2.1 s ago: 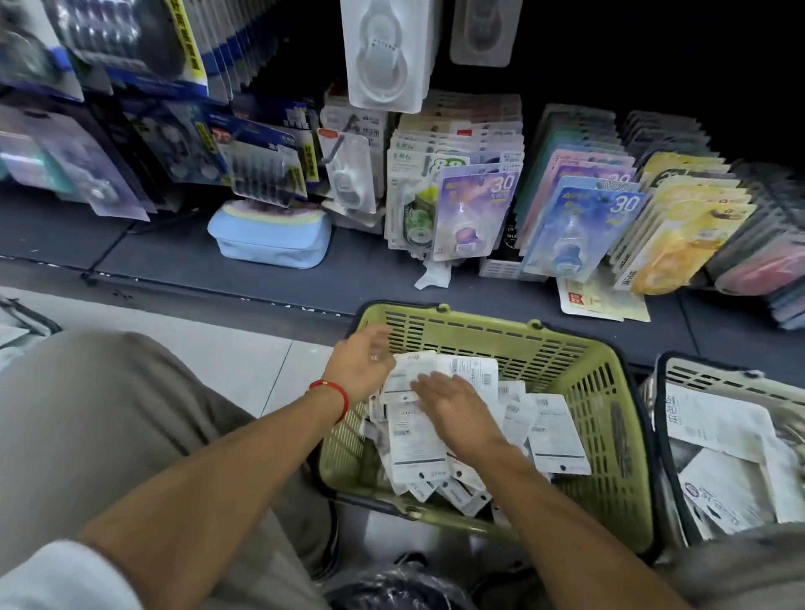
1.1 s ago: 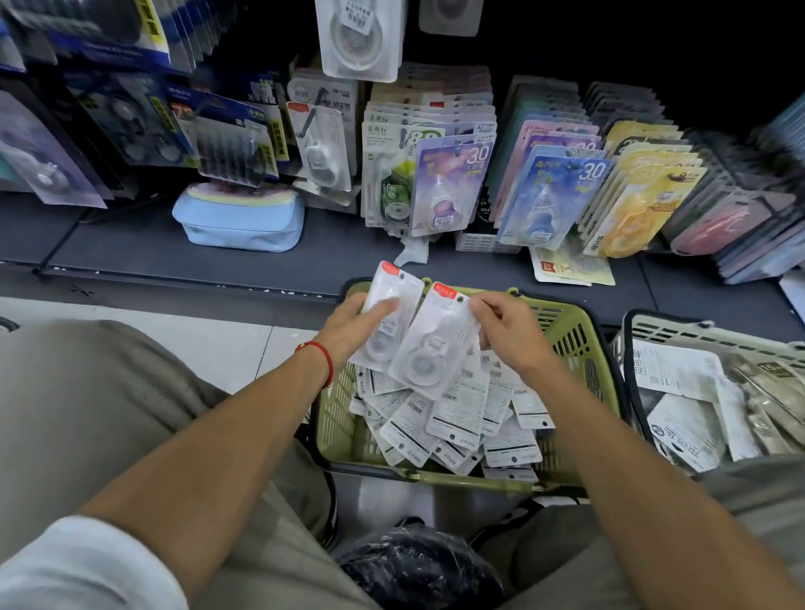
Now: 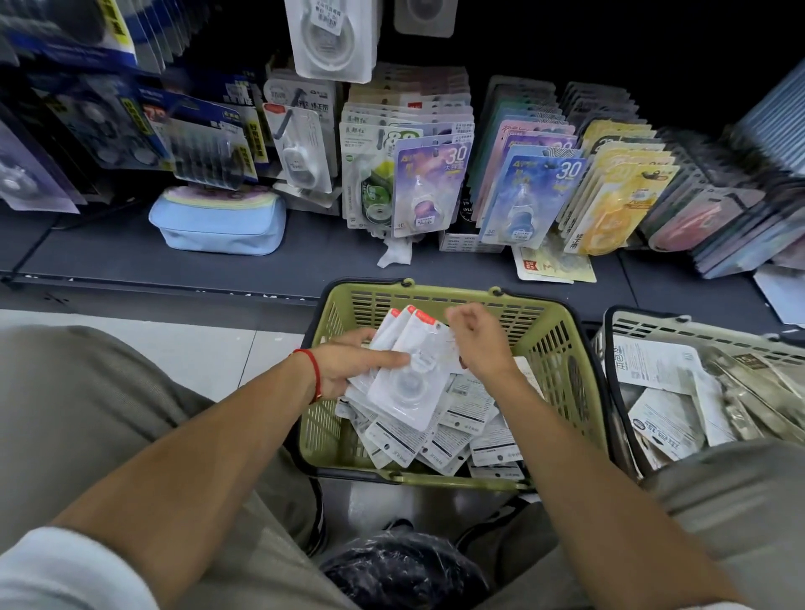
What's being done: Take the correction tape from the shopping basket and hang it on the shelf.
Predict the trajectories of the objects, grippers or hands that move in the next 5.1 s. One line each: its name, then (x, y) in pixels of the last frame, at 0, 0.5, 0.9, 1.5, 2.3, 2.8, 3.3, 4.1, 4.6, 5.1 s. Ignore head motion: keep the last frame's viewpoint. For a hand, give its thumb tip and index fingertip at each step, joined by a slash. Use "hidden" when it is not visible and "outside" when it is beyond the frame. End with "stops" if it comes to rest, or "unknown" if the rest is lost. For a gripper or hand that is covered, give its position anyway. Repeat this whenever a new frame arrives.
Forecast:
white correction tape pack: (379, 346) (348, 315) (385, 246) outside outside outside outside outside (294, 18) (385, 22)
white correction tape pack: (391, 350) (359, 316) (397, 245) outside outside outside (301, 9) (368, 28) outside outside
white correction tape pack: (414, 370) (389, 330) (421, 250) outside outside outside outside outside hidden hidden
white correction tape pack: hidden (475, 372) (474, 268) (443, 24) outside outside hidden hidden hidden hidden
left hand: (408, 363)/(401, 350) (388, 325)/(366, 308) (427, 256)/(407, 245) (412, 13)/outside outside (353, 16)/outside (317, 12)/outside (379, 34)/(321, 3) (306, 47)/outside (375, 64)/outside
right hand: (450, 307)/(448, 317) (485, 371)/(484, 375) (498, 194)/(492, 213) (451, 51)/(458, 42) outside (408, 54)/(419, 52) (450, 27)/(472, 30) (386, 66)/(394, 63) outside (400, 64)/(406, 62)

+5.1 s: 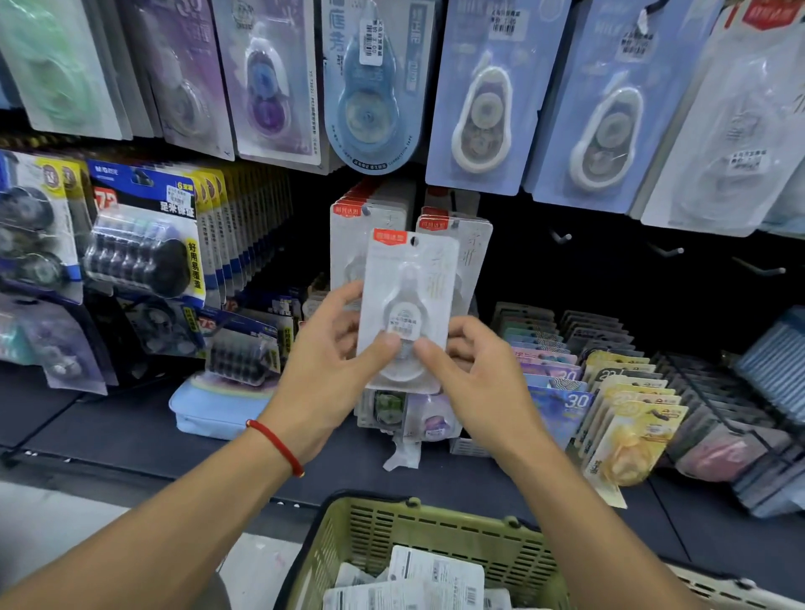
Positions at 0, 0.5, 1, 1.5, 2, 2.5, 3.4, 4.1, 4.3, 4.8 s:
white correction tape pack: (406, 309) (451, 285) (445, 272) (440, 240) (429, 321) stops
white correction tape pack: hidden hidden hidden hidden hidden hidden (343, 555) (369, 580) (327, 563) (333, 547)
white correction tape pack: hidden hidden hidden hidden hidden hidden outside (407, 592) (363, 577) (358, 583)
left hand: (395, 339)/(377, 284) (407, 351)/(403, 292) (368, 343)/(377, 291) (360, 359)/(374, 289) (346, 452)/(377, 413) outside/(343, 569) (346, 565)/(338, 540) outside/(392, 587) (363, 602)/(354, 563) (354, 589)/(342, 551)
right hand: (416, 341)/(421, 336) (477, 286)/(466, 296) (456, 333)/(472, 293) (437, 309)/(427, 263) (456, 388)/(443, 373) outside outside/(399, 582) (435, 531)/(420, 538) outside (458, 564)/(453, 586)

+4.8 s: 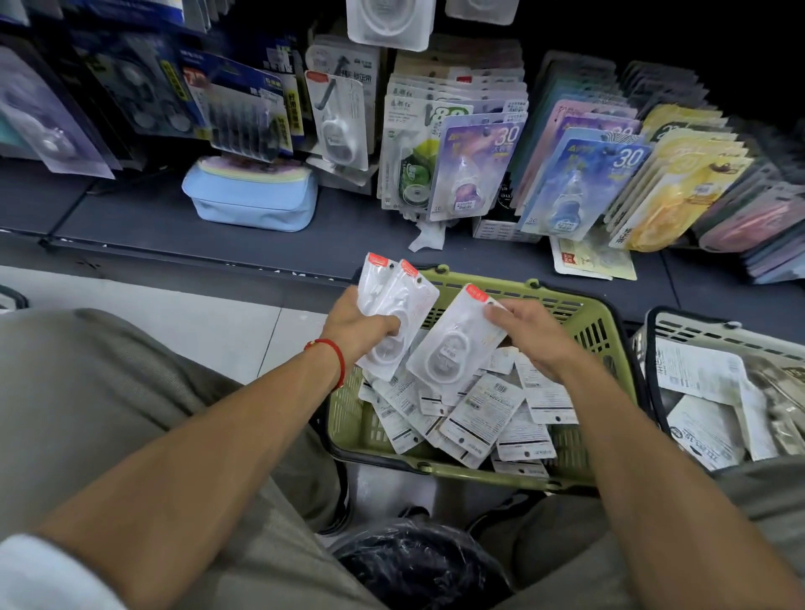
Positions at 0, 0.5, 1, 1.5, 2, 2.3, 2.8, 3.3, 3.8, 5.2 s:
white correction tape pack: (374, 296) (357, 307) (351, 295) (366, 192) outside outside outside outside outside outside
white correction tape pack: (399, 321) (377, 302) (368, 289) (389, 179) outside outside outside outside outside outside
white correction tape pack: (457, 341) (400, 320) (392, 307) (420, 205) outside outside outside outside outside hidden
white correction tape pack: (481, 342) (479, 343) (473, 331) (482, 234) outside outside outside outside hidden hidden
left hand: (396, 324)/(381, 299) (406, 326)/(391, 314) (403, 310)/(381, 297) (449, 202)/(394, 188) (467, 12)/outside outside outside outside outside outside
right hand: (486, 308)/(479, 325) (454, 342)/(464, 328) (494, 316)/(487, 332) (514, 193)/(499, 197) outside outside outside outside outside outside

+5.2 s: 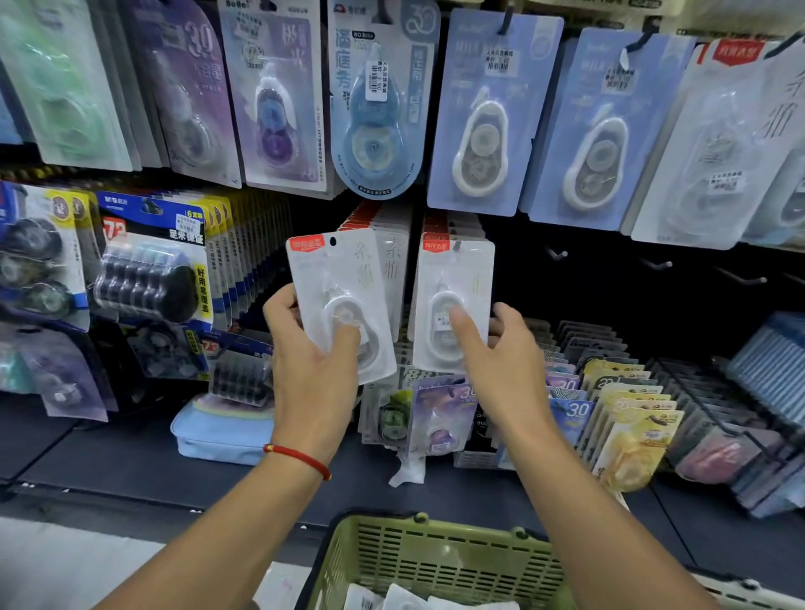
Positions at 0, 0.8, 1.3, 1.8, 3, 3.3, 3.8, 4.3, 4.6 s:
white correction tape pack: (342, 307) (451, 306) (451, 282) (443, 334) stops
white correction tape pack: hidden hidden hidden hidden outside outside outside (398, 579) (414, 557)
white correction tape pack: hidden hidden hidden outside outside outside outside outside (449, 603)
left hand: (349, 315)/(312, 284) (411, 360)/(408, 303) (380, 382)/(388, 309) (377, 527)/(400, 480) outside outside/(413, 608) outside outside/(409, 602) (457, 593)/(444, 566)
right hand: (455, 306)/(477, 297) (465, 299)/(472, 297) (449, 334)/(450, 309) (491, 475)/(481, 465) outside outside outside outside/(552, 606) (511, 545)/(503, 566)

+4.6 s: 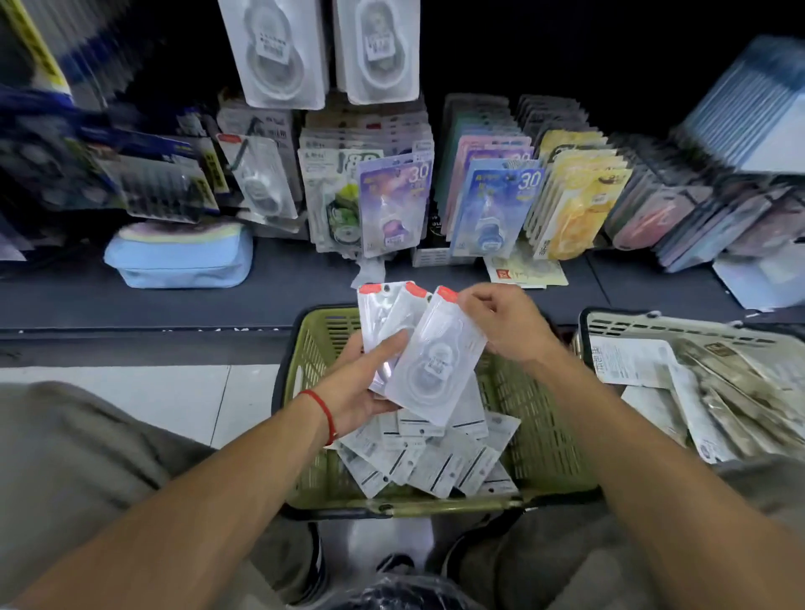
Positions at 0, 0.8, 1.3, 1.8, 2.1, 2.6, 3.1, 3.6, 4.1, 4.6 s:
white correction tape pack: (374, 321) outside (145, 3) (250, 78) (236, 88) (274, 86) (332, 94) (455, 90) (499, 69) (496, 70)
white correction tape pack: (400, 330) outside outside outside outside (491, 8) (518, 17) outside hidden hidden
white correction tape pack: (436, 356) (404, 63) (397, 68) (374, 61) stops
left hand: (412, 337)/(403, 326) outside outside (279, 46)/(239, 25) (240, 58)/(203, 20) (282, 56)/(249, 5) (338, 83)/(326, 35) (400, 89)/(394, 27) (388, 123)/(408, 56) (458, 121)/(460, 39)
right hand: (460, 300)/(452, 314) (399, 32)/(412, 3) (390, 4)/outside (363, 45)/(371, 43) (392, 22)/(401, 18) (513, 23)/(516, 22) (549, 13)/(548, 13) (471, 59)/(474, 58) (535, 20)/(524, 24) outside/(524, 1)

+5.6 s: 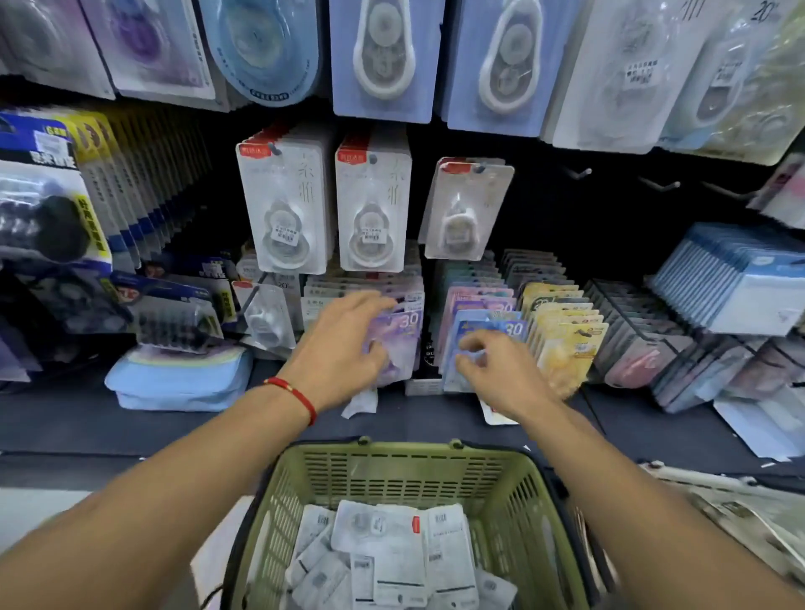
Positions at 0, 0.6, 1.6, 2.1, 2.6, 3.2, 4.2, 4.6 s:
white correction tape pack: (377, 529) (377, 529) (385, 550) (371, 504) (319, 512) (333, 494) (288, 455) (371, 391)
white correction tape pack: hidden hidden hidden (396, 507) (343, 525) (349, 501) (314, 447) (402, 391)
white correction tape pack: hidden hidden hidden hidden (392, 577) (373, 522) (341, 475) (418, 394)
white correction tape pack: hidden hidden hidden hidden hidden hidden (459, 493) (449, 448)
left hand: (376, 342)/(389, 302) outside/(348, 579) (380, 543)/(364, 511) (372, 506)/(377, 500) (346, 555)/(336, 502) (351, 522)/(352, 514) (351, 484)/(320, 453) (430, 454)/(398, 390)
right hand: (459, 355)/(460, 349) outside/(397, 542) (406, 491)/(403, 491) (425, 478)/(420, 482) (430, 609)/(391, 558) (411, 474)/(402, 492) (469, 483)/(455, 481) (434, 391)/(441, 356)

